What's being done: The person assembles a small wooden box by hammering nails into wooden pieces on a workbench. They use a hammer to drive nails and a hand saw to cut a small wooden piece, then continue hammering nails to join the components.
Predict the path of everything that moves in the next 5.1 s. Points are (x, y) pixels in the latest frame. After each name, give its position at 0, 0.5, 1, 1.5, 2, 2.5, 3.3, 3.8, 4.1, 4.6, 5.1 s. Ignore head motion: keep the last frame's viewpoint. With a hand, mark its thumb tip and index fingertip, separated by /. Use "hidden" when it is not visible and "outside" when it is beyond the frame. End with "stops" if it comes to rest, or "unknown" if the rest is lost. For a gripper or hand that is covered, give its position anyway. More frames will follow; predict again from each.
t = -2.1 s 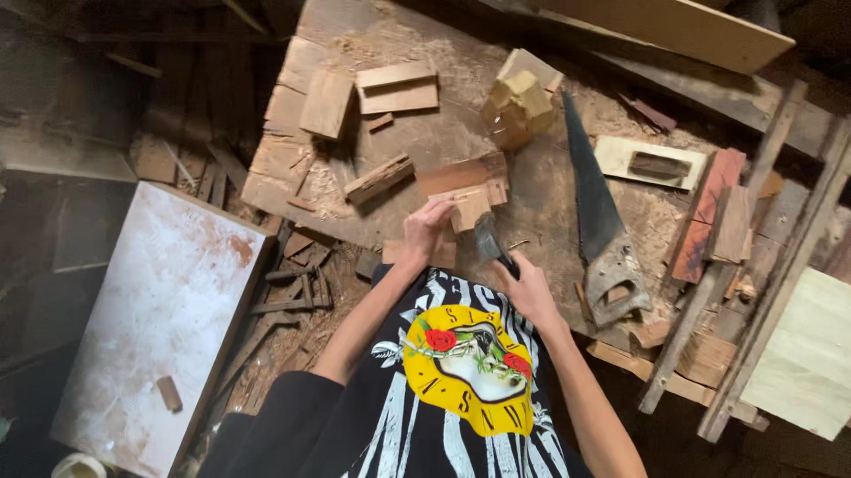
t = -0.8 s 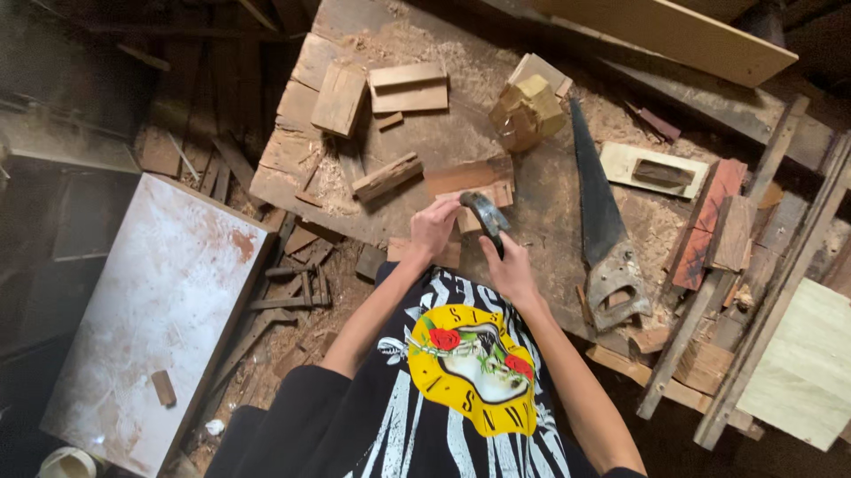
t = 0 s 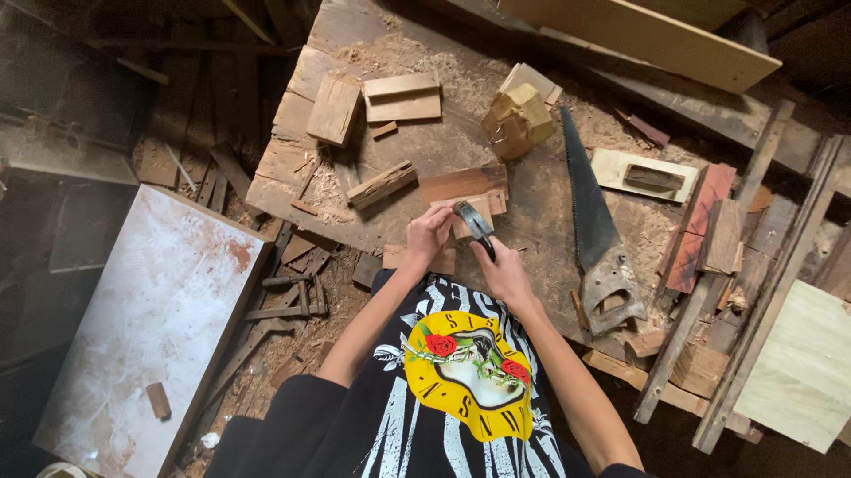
claw hammer with black handle: (485, 243) (500, 251) (548, 298) (542, 301) (542, 286) (495, 249) (492, 248) (495, 246) (495, 246) (498, 250) (489, 250)
left hand: (454, 215)/(452, 211) (452, 212)/(454, 206) (471, 248)/(453, 193) (472, 239)/(459, 198) (472, 237)/(459, 199) (471, 232)/(453, 200) (472, 235)/(457, 201) (473, 236)/(459, 209) (471, 236)/(459, 210) (470, 236)/(460, 211) (469, 237)/(457, 219)
right hand: (477, 247)/(484, 254) (489, 256)/(496, 261) (536, 299)/(534, 297) (529, 304)/(529, 298) (531, 293)/(531, 289) (484, 251)/(493, 254) (483, 250)/(491, 256) (487, 252)/(498, 259) (488, 251)/(499, 256) (487, 256)/(498, 258) (482, 257)/(494, 262)

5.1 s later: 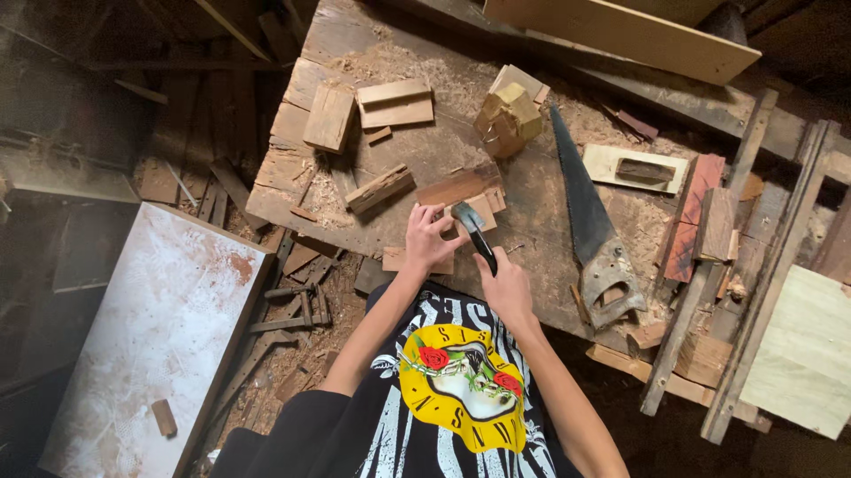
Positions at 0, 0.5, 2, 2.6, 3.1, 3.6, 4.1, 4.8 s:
claw hammer with black handle: (484, 248) (489, 246) (486, 247) (482, 244) (507, 257) (516, 275) (503, 250) (476, 241)
left hand: (464, 237)/(451, 220) (465, 237)/(453, 213) (464, 235)/(454, 214) (463, 235)/(450, 218) (467, 235)/(452, 208) (465, 240)/(446, 202) (465, 237)/(449, 203) (463, 236)/(451, 208)
right hand: (477, 256)/(489, 261) (482, 255)/(491, 255) (477, 254)/(488, 258) (477, 255)/(488, 259) (498, 264)/(506, 277) (509, 285)/(510, 297) (497, 260)/(498, 272) (472, 248)/(479, 258)

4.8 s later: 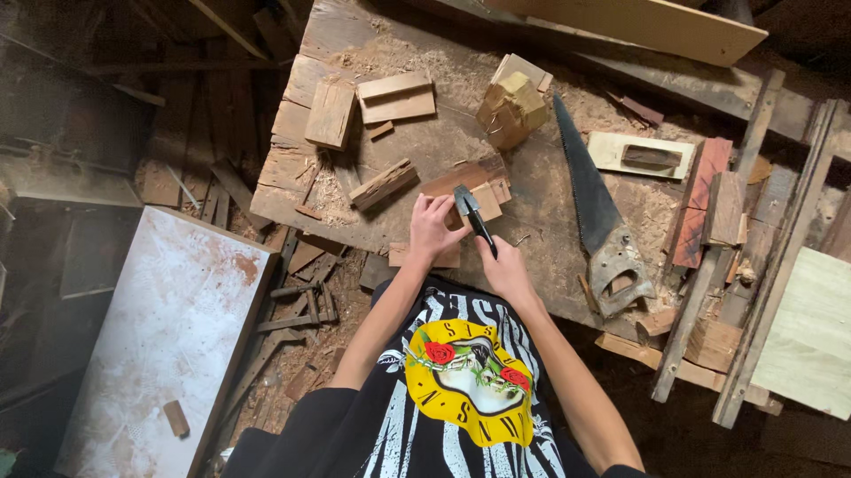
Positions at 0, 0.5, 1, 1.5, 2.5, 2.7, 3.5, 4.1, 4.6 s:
claw hammer with black handle: (481, 231) (474, 239) (480, 235) (483, 236) (479, 241) (484, 237) (477, 234) (489, 234) (510, 238)
right hand: (478, 238)/(485, 249) (472, 250)/(480, 257) (476, 244)/(482, 255) (477, 246)/(483, 256) (473, 249)/(481, 257) (480, 247)/(485, 254) (474, 248)/(481, 255) (484, 243)/(489, 258) (504, 245)/(504, 265)

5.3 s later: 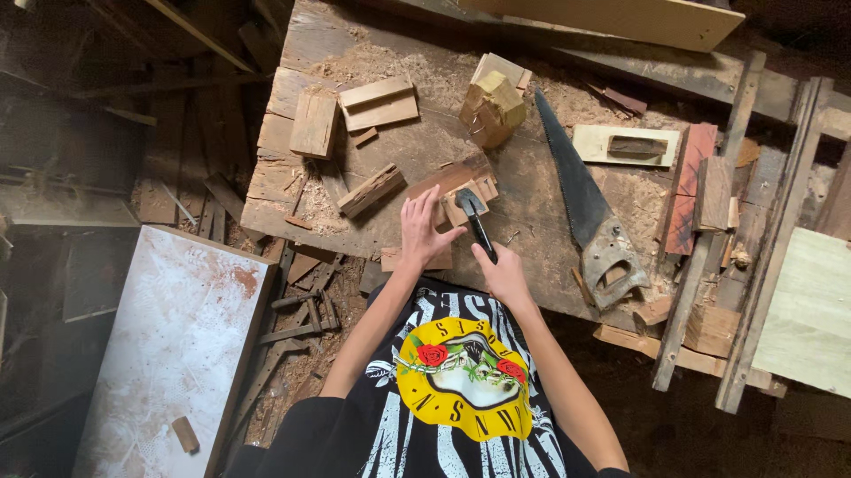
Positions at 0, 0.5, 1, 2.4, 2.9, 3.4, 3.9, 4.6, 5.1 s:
claw hammer with black handle: (481, 235) (474, 232) (467, 230) (467, 236) (483, 235) (467, 236) (498, 238) (510, 245) (532, 247)
small square pale wood block: (463, 206) (469, 203) (471, 203) (471, 208) (458, 211) (468, 206) (462, 208) (480, 216) (461, 194)
reddish-brown L-shaped wooden assembly: (452, 175) (451, 176) (453, 177) (454, 179) (452, 177) (451, 178) (455, 178) (469, 183) (478, 182)
left hand: (464, 231)/(434, 186) (458, 229)/(439, 197) (457, 226)/(441, 201) (458, 226)/(450, 198) (465, 228)/(445, 201) (460, 227)/(444, 200) (460, 238)/(449, 196) (483, 246)/(468, 207) (463, 219)/(436, 195)
right hand: (475, 247)/(483, 262) (469, 243)/(479, 252) (464, 242)/(473, 250) (462, 245)/(472, 252) (476, 247)/(484, 256) (465, 248)/(476, 257) (494, 244)/(501, 259) (506, 255)/(510, 275) (526, 251)/(526, 271)

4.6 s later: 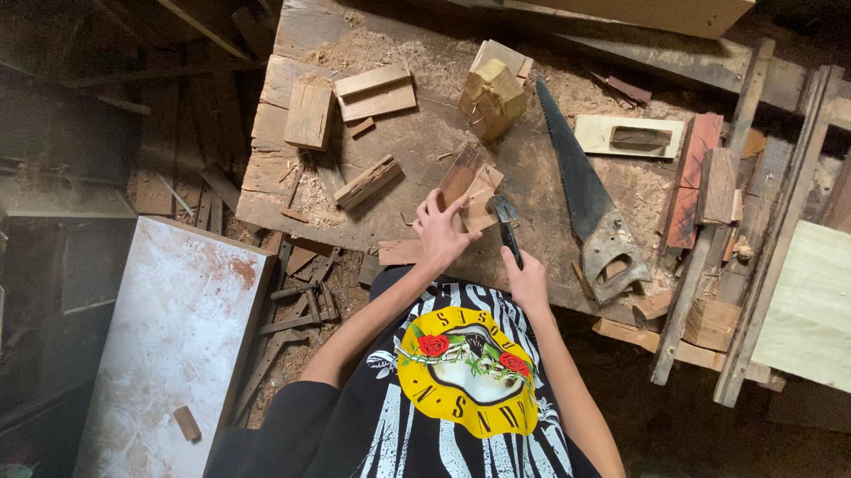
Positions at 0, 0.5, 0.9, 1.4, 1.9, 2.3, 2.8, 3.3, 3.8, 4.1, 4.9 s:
claw hammer with black handle: (509, 239) (532, 241) (531, 242) (525, 243) (507, 261) (515, 260) (522, 269) (520, 258) (517, 254) (515, 249) (490, 236)
small square pale wood block: (479, 210) (459, 188) (455, 202) (492, 217) (456, 210) (471, 214) (474, 212) (477, 214) (476, 209) (475, 210) (457, 212)
reddish-brown L-shaped wooden assembly: (468, 177) (477, 175) (475, 188) (473, 186) (464, 179) (458, 178) (462, 178) (467, 178) (464, 177) (463, 175) (445, 177)
left hand: (482, 240)/(466, 201) (462, 213)/(434, 188) (460, 219)/(434, 195) (491, 241)/(468, 209) (458, 234)/(433, 210) (470, 240)/(450, 206) (475, 235)/(453, 202) (468, 231)/(456, 204) (462, 223)/(447, 217) (457, 217)/(449, 204) (462, 230)/(439, 203)
right hand: (505, 249)/(509, 269) (525, 245)/(526, 265) (524, 247)/(524, 267) (521, 245)/(521, 265) (502, 262)/(510, 282) (514, 266)/(516, 286) (521, 272)/(519, 293) (519, 263)/(519, 283) (513, 259)/(514, 279) (510, 255)/(512, 275) (482, 244)/(493, 257)

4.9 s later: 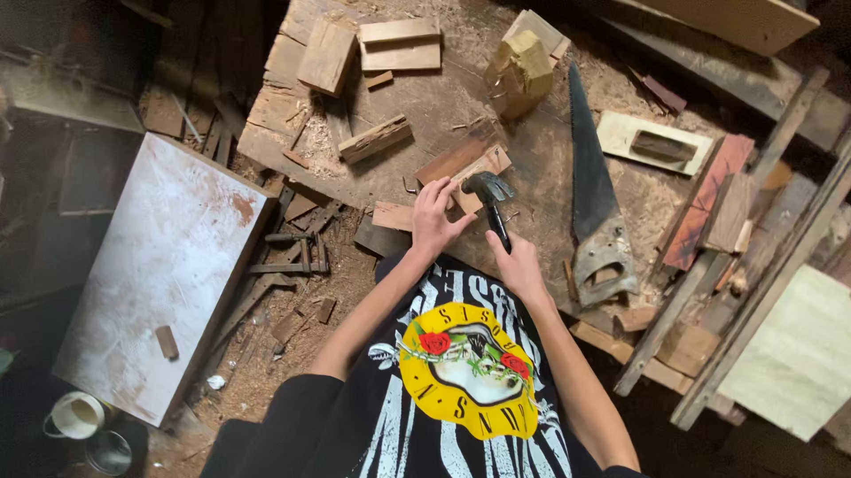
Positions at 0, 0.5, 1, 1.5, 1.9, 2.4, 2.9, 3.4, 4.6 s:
small square pale wood block: (469, 197) (478, 193) (480, 198) (476, 196) (479, 197) (484, 197) (478, 200) (486, 195) (489, 191)

